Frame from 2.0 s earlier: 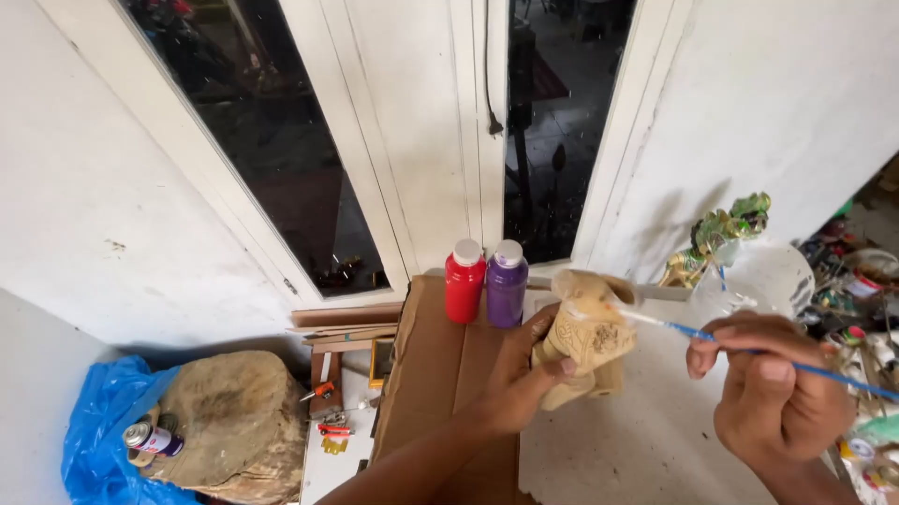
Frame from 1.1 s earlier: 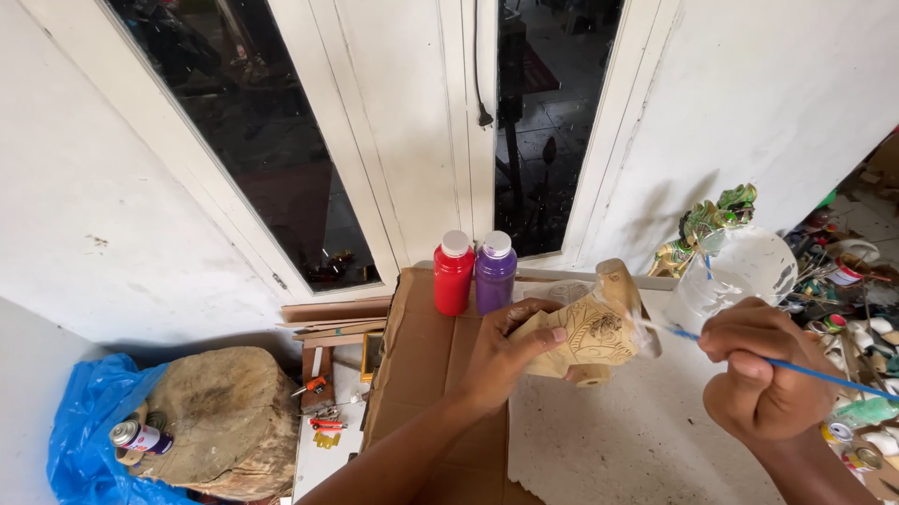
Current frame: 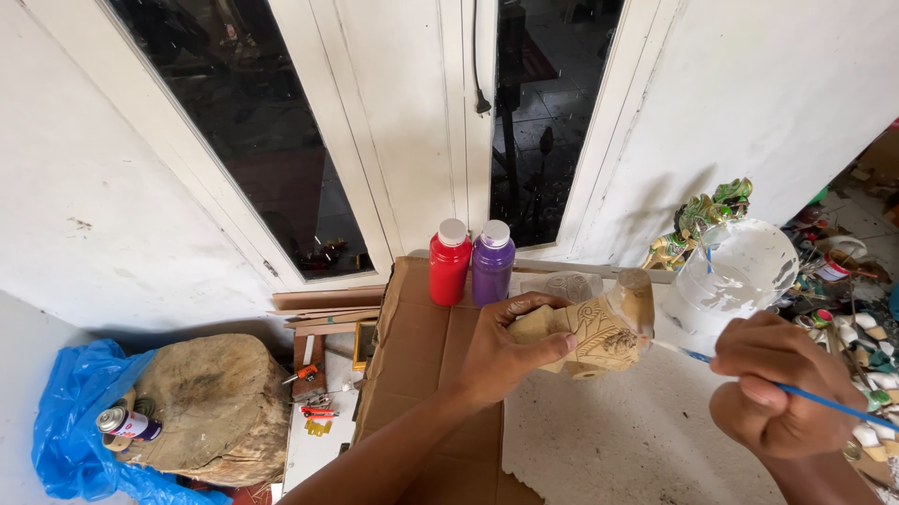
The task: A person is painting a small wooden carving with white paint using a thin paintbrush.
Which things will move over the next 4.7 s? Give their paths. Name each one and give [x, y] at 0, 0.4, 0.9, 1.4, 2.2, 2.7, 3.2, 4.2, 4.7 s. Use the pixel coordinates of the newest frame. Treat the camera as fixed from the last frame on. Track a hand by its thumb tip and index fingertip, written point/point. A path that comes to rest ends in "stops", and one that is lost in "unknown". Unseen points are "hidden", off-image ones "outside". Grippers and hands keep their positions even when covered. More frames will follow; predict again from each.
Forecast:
carved wooden piece with white-painted rim: [589, 332] [589, 331] [584, 330] [587, 328] [586, 329] [587, 328] [584, 326] [573, 315] [574, 321]
thin blue paintbrush: [780, 386] [768, 403] [726, 383] [705, 379] [722, 374] [756, 365] [760, 377] [750, 361] [763, 368]
left hand: [574, 341]/[571, 315] [576, 340]/[572, 314] [574, 337]/[568, 312] [577, 338]/[568, 311] [575, 339]/[568, 312] [573, 339]/[568, 313] [570, 334]/[564, 309] [550, 313]/[556, 305] [545, 310]/[562, 326]
right hand: [755, 383]/[725, 355] [727, 391]/[708, 362] [692, 379]/[676, 348] [678, 379]/[665, 350] [693, 374]/[675, 347] [732, 357]/[701, 328] [731, 371]/[707, 346] [737, 348]/[707, 327] [749, 355]/[716, 340]

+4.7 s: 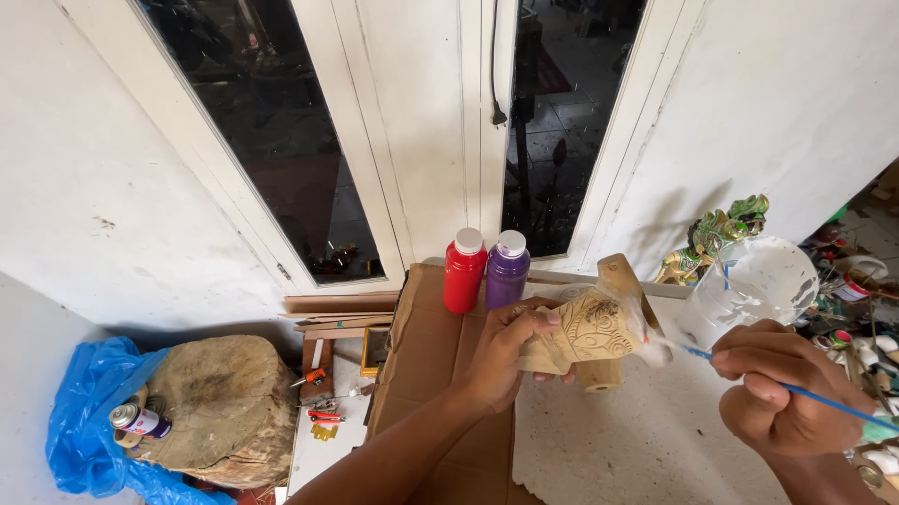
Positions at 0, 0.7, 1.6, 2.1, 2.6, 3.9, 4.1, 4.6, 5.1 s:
thin blue paintbrush: [780, 384] [786, 374] [760, 392] [743, 385] [769, 378] [868, 246] [846, 249] [813, 340] [763, 360]
left hand: [559, 319]/[575, 336] [554, 313]/[577, 333] [546, 307]/[578, 323] [546, 307]/[583, 320] [564, 324]/[585, 339] [554, 310]/[565, 315] [554, 311]/[565, 320] [556, 315]/[570, 319] [563, 323]/[572, 314]
right hand: [765, 370]/[731, 355] [765, 364]/[740, 354] [732, 376]/[702, 360] [713, 371]/[691, 355] [743, 362]/[712, 343] [822, 244]/[825, 261] [807, 243]/[807, 258] [814, 331]/[774, 311] [754, 360]/[729, 336]

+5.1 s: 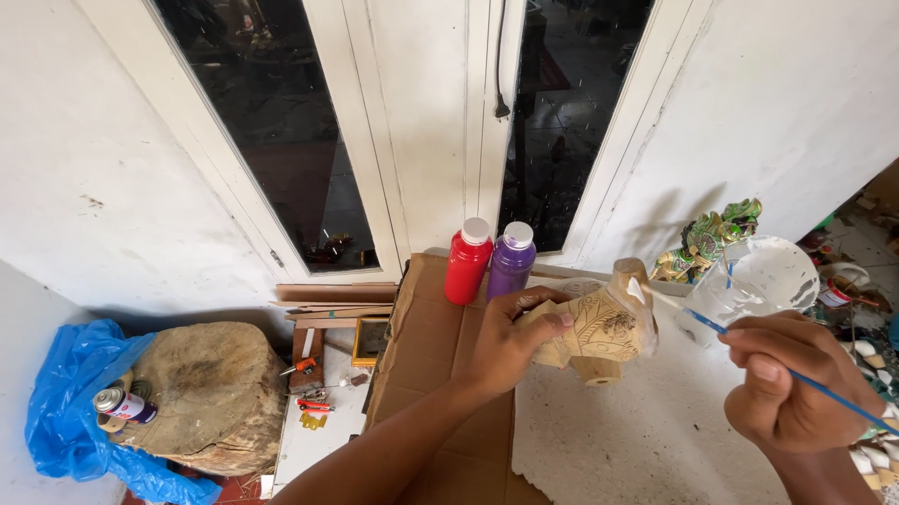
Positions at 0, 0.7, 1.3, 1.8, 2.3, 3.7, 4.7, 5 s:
thin blue paintbrush: [767, 359] [728, 378] [731, 389] [743, 387] [773, 381] [773, 370] [762, 371] [758, 375]
right hand: [758, 358]/[733, 335] [709, 372]/[693, 354] [708, 386]/[693, 361] [721, 382]/[706, 350] [768, 368]/[728, 347] [774, 360]/[741, 349] [743, 360]/[719, 335] [739, 370]/[720, 342]

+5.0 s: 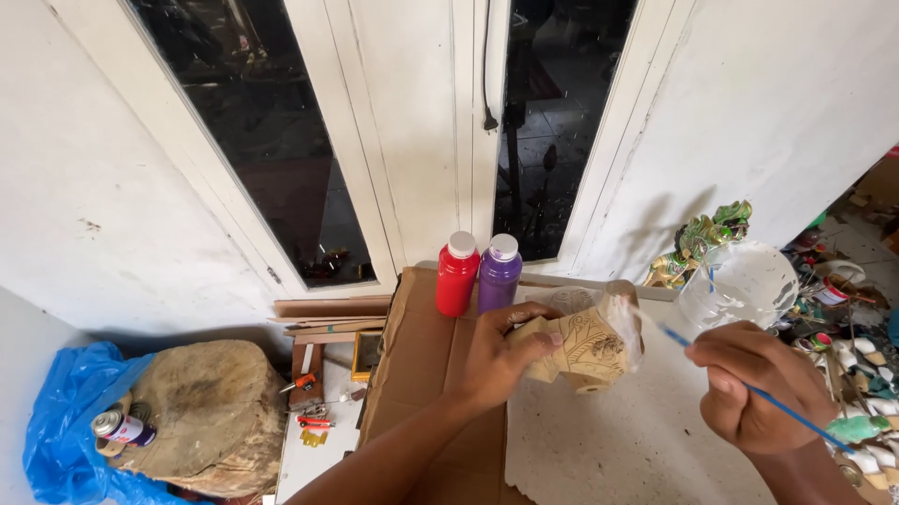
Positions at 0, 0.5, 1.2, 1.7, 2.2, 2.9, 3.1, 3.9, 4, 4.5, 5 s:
carved wooden piece with white-painted rim: [580, 344] [582, 344] [581, 343] [581, 342] [582, 346] [581, 336] [580, 336] [578, 334] [577, 332] [570, 327] [570, 326]
thin blue paintbrush: [737, 377] [742, 378] [752, 373] [742, 377] [726, 412] [756, 374] [768, 365] [770, 396] [754, 385] [746, 416] [764, 397]
left hand: [559, 337]/[566, 325] [561, 343]/[567, 328] [560, 342]/[564, 326] [561, 342]/[565, 326] [568, 347]/[567, 329] [548, 334]/[562, 320] [546, 332]/[563, 321] [545, 328]/[564, 323] [543, 326]/[561, 327] [538, 319]/[534, 340] [535, 320]/[535, 339]
right hand: [719, 373]/[700, 346] [731, 371]/[705, 348] [737, 365]/[708, 344] [734, 372]/[707, 351] [699, 401]/[680, 378] [746, 362]/[708, 339] [766, 355]/[729, 340] [756, 382]/[721, 370] [738, 368]/[702, 348] [726, 409]/[701, 375] [738, 379]/[705, 366]

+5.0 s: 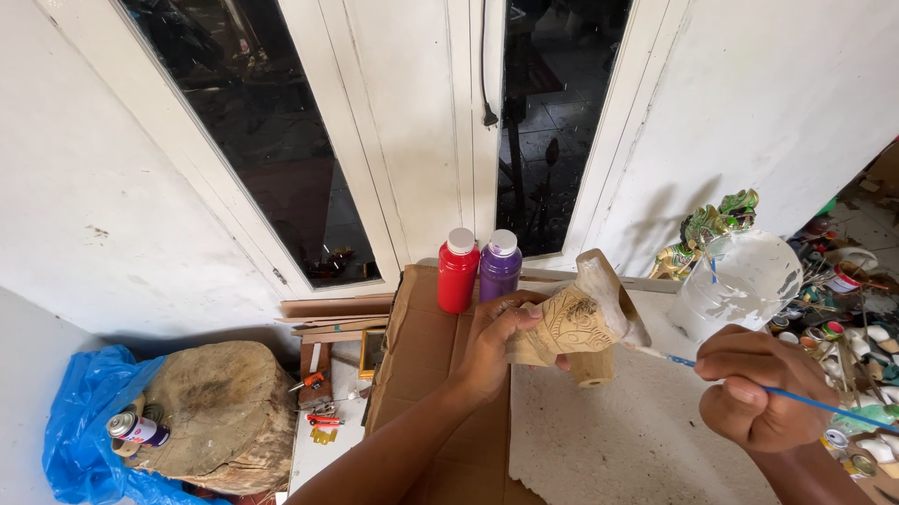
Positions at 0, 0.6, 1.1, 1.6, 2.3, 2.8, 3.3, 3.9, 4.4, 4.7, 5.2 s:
carved wooden piece with white-painted rim: [573, 321] [574, 322] [571, 315] [562, 305] [562, 304] [561, 304] [578, 321] [583, 332] [586, 333] [583, 322] [595, 323]
thin blue paintbrush: [770, 390] [769, 382] [768, 379] [769, 372] [745, 368] [728, 378] [723, 361] [736, 358] [774, 370] [859, 295] [785, 253]
left hand: [537, 315]/[538, 335] [536, 318]/[544, 335] [530, 310]/[562, 330] [521, 301]/[561, 306] [519, 302]/[556, 312] [517, 299]/[555, 306] [543, 314]/[558, 321] [557, 325]/[565, 315] [554, 327]/[569, 319] [542, 319]/[567, 315] [576, 358]/[580, 315]
right hand: [743, 373]/[710, 360] [757, 372]/[723, 363] [753, 364]/[719, 355] [750, 360]/[723, 348] [728, 354]/[702, 340] [700, 371]/[685, 351] [707, 355]/[680, 331] [733, 359]/[696, 329] [758, 361]/[721, 332] [877, 288]/[832, 290] [777, 245]/[777, 266]

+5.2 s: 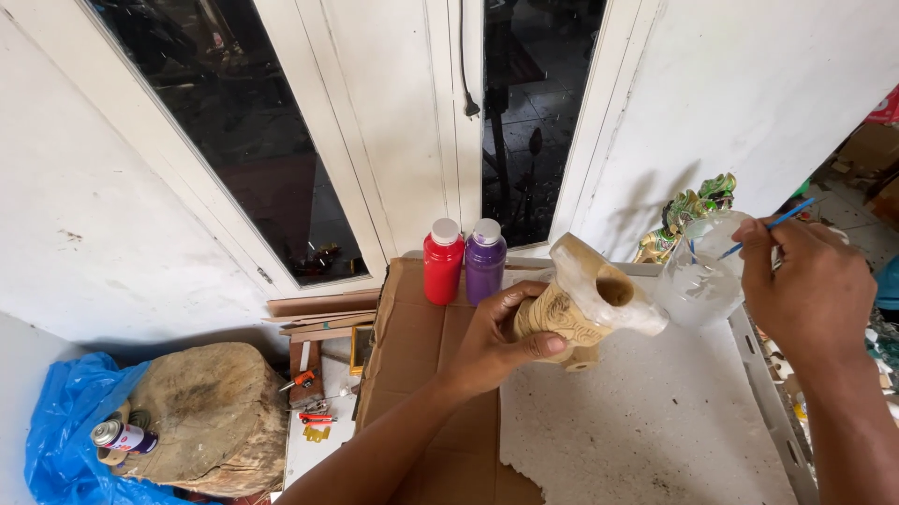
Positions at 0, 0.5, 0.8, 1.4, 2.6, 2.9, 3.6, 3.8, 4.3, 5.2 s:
carved wooden piece with white-painted rim: [579, 307] [542, 287] [571, 313] [572, 327] [579, 334] [579, 333] [577, 332] [575, 331] stops
thin blue paintbrush: [760, 231] [789, 222] [833, 226] [730, 352] [731, 389] [726, 392] [735, 355] [746, 375] [727, 390] [710, 386]
left hand: [561, 342]/[564, 300] [527, 308]/[545, 264] [575, 360]/[566, 295] [580, 363]/[568, 298] [576, 361]/[572, 305] [575, 361]/[572, 304] [578, 363]/[573, 301] [578, 359]/[570, 303] [581, 357]/[570, 298] [577, 354]/[568, 295]
right hand: [752, 223]/[753, 244] [782, 211]/[766, 223] [841, 216]/[817, 220] [715, 344]/[691, 325] [712, 379]/[681, 349] [711, 391]/[688, 361] [736, 356]/[693, 327] [754, 377]/[720, 348] [708, 380]/[682, 352] [698, 382]/[670, 356]

